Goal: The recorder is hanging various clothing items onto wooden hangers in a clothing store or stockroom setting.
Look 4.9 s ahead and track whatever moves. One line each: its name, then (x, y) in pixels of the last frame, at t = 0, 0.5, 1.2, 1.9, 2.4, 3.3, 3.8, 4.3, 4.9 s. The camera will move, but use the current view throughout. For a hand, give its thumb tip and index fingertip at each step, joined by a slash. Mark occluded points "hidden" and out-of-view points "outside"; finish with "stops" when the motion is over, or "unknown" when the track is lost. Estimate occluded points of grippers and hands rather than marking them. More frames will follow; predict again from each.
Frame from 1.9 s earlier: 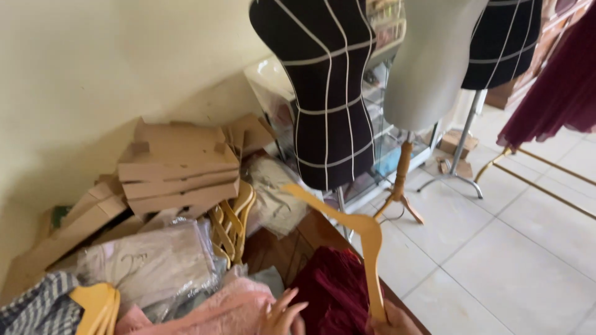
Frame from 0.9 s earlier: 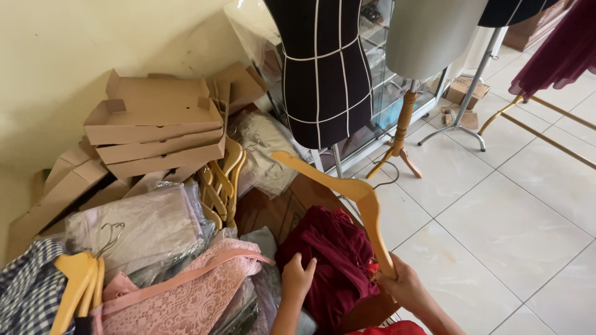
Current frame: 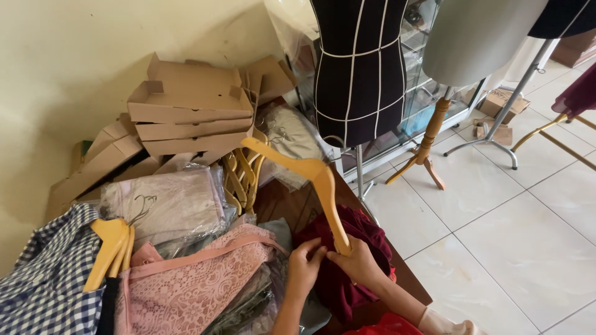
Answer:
wooden hanger: (319, 173) (351, 156) (345, 132) (335, 116) (323, 119) (360, 200) (388, 216) (368, 231) (299, 176)
maroon shirt with white piping: (346, 270) (342, 263) (346, 277) (382, 262) (362, 277) (308, 266) (320, 266) outside (181, 259)
left hand: (324, 248)/(320, 239) (336, 258)/(335, 261) (333, 248)/(331, 255) (328, 260)/(323, 236) (315, 242)/(314, 238) (257, 219)/(247, 190) (273, 218)/(271, 179) (256, 247)/(245, 219) (202, 313)/(189, 303)
right hand: (328, 254)/(336, 246) (333, 248)/(345, 243) (331, 236)/(345, 232) (327, 246)/(344, 231) (328, 238)/(343, 229) (383, 249)/(385, 236) (418, 277)/(418, 261) (392, 270)/(393, 251) (295, 225)/(296, 219)

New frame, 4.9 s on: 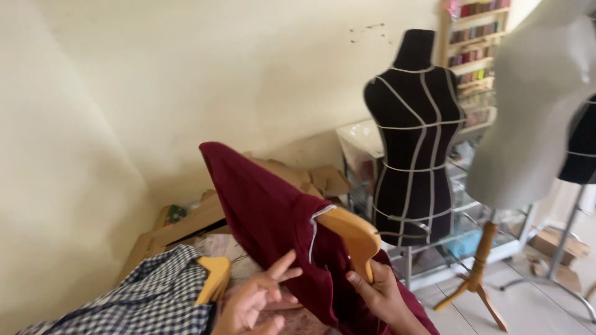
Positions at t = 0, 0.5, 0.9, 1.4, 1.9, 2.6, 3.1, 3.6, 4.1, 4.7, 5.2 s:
wooden hanger: (358, 234) (347, 244) (357, 260) (341, 243) (320, 251) (307, 276) (312, 285) (303, 281) (290, 251) (332, 224) (422, 179)
maroon shirt with white piping: (293, 247) (274, 283) (292, 293) (308, 307) (315, 312) (319, 323) (327, 323) (326, 316) (320, 295) (321, 294) (357, 257)
left hand: (279, 314)/(273, 300) (245, 254)/(239, 243) (269, 238)/(264, 239) (312, 270)/(301, 242) (295, 280)/(291, 245) (273, 301)/(277, 264) (272, 307)/(278, 271) (266, 307)/(269, 268) (266, 283)/(257, 252) (305, 278)/(268, 258) (348, 306)/(349, 297)
right hand: (350, 276)/(350, 272) (359, 282)/(360, 282) (378, 298)/(383, 296) (387, 283)/(397, 275) (355, 302)/(358, 297) (405, 308)/(395, 310) (399, 290)/(400, 275) (398, 288)/(396, 260) (393, 312)/(380, 292) (385, 278)/(389, 253) (437, 274)/(450, 255)

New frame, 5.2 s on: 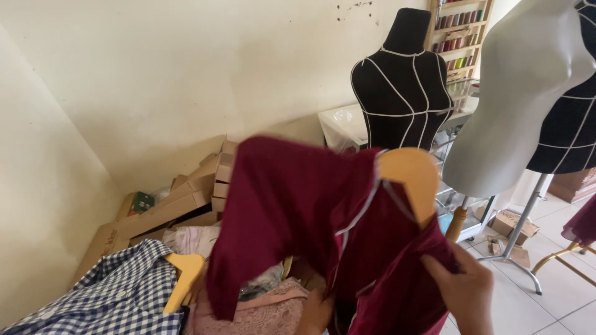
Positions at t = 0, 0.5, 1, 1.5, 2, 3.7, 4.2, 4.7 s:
wooden hanger: (410, 169) (328, 171) (235, 252) (236, 259) (236, 259) (236, 259) (256, 258) (273, 243)
maroon shirt with white piping: (340, 247) (288, 268) outside (209, 327) (222, 325) (235, 317) (248, 317) (262, 323)
right hand: (422, 262)/(434, 243) (348, 248)/(351, 236) (265, 294)/(269, 282) outside outside (257, 286)/(262, 276) (291, 304)/(296, 296) (327, 290)/(332, 266)

